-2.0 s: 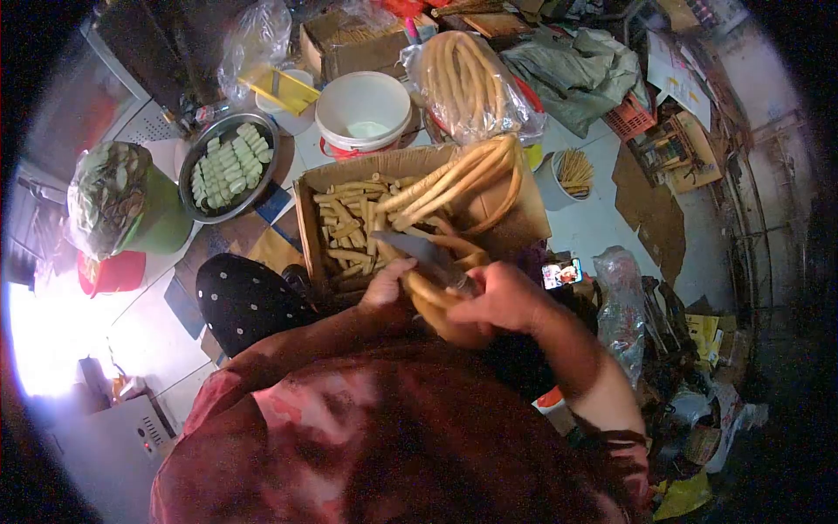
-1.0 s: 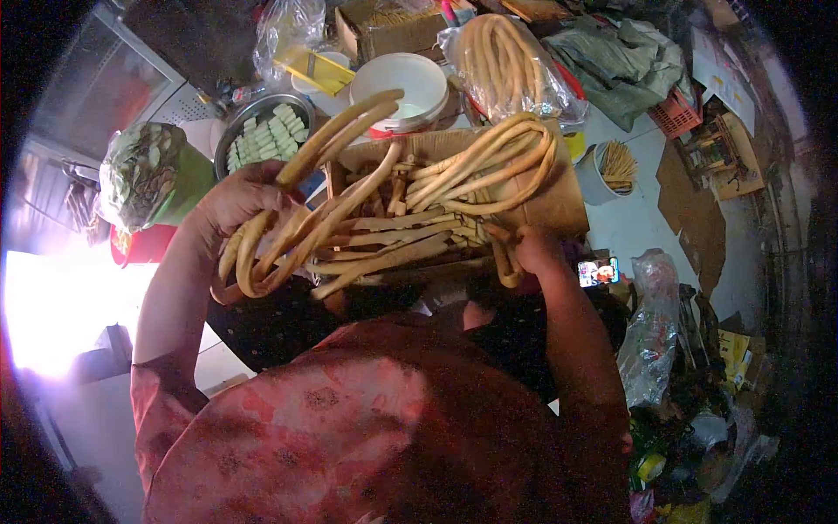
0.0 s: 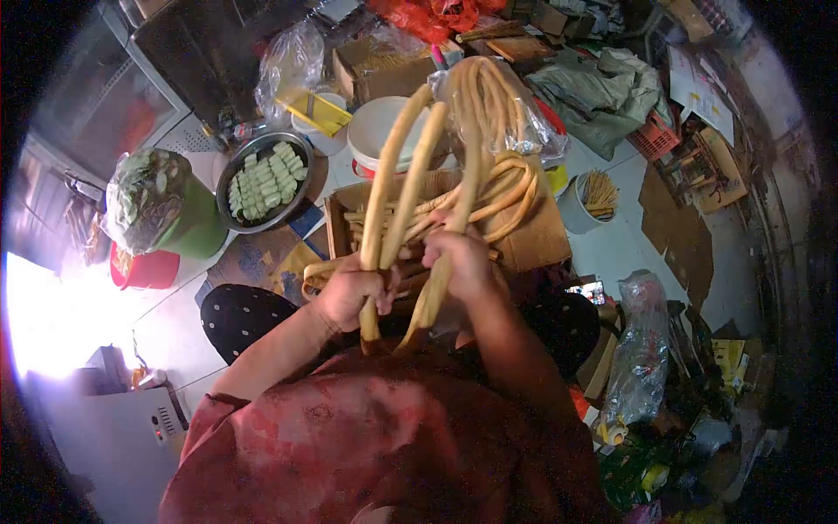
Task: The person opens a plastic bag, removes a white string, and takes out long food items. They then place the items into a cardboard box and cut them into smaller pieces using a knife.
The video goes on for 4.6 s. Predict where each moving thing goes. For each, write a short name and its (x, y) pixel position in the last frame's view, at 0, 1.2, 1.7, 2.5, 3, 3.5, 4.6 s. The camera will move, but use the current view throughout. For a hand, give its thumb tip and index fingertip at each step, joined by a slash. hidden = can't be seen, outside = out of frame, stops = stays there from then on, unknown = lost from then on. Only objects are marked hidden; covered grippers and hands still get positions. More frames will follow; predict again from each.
bunch of long tan food ropes: (406, 242) (434, 242) (441, 252) (425, 237) (420, 263) (409, 265) (290, 188)
left hand: (384, 299)/(404, 255) (418, 316)/(435, 290) (437, 311)/(441, 282) (450, 298)/(439, 233) (436, 314)/(438, 314) (425, 319)/(421, 316) (332, 217)/(324, 198)
right hand: (434, 235)/(434, 214) (501, 149)/(470, 150) (503, 182)/(459, 194) (429, 232)/(424, 205) (472, 207)/(459, 188) (428, 252)/(427, 226) (461, 264)/(467, 251)

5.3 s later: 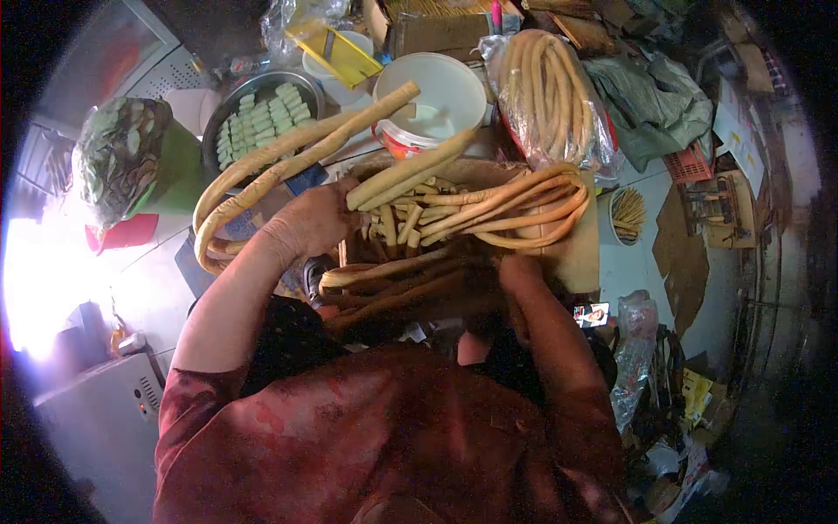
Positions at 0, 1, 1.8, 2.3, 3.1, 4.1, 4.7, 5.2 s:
kitchen knife: hidden (400, 276) (417, 293) (415, 282) (420, 267) (498, 236) (556, 213) (421, 293)
bunch of long tan food ropes: (308, 170) (319, 216) (336, 234) (326, 218) (326, 209) (375, 230) (411, 227) (368, 185)
left hand: (365, 216)/(357, 192) (383, 281)/(378, 254) (391, 291)/(381, 266) (357, 272)/(356, 263) (373, 253)/(371, 246) (417, 306)/(419, 268) (379, 290)/(372, 274) (378, 268)/(364, 250)
right hand: (503, 269)/(510, 266) (424, 334)/(429, 308) (429, 324)/(429, 319) (418, 307)/(423, 315) (431, 298)/(434, 306) (438, 283)/(444, 271) (512, 244)/(511, 238) (427, 338)/(441, 310)

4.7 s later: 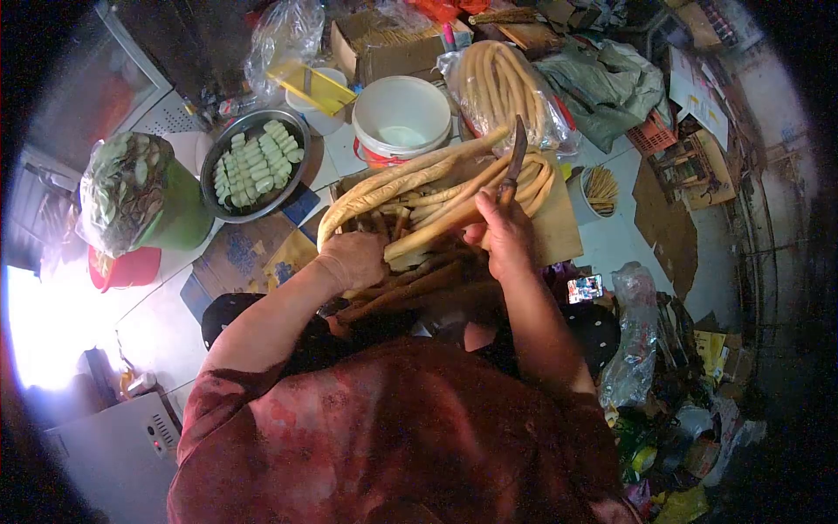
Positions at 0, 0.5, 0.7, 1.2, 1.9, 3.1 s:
kitchen knife: (513, 166) (416, 259) (411, 260) (408, 250) (414, 252) hidden
bunch of long tan food ropes: (399, 203) (360, 178) (358, 183) (366, 198) (364, 199) (455, 242)
left hand: (379, 266)/(372, 256) (376, 246)/(362, 237) (373, 247)/(357, 239) (374, 259)/(366, 252) (363, 263)/(359, 263) (393, 224)/(406, 199)
right hand: (483, 196)/(483, 197) (428, 297)/(437, 274) (420, 295)/(429, 279) (421, 290)/(438, 282) (423, 289)/(439, 289) (460, 243)/(450, 239)

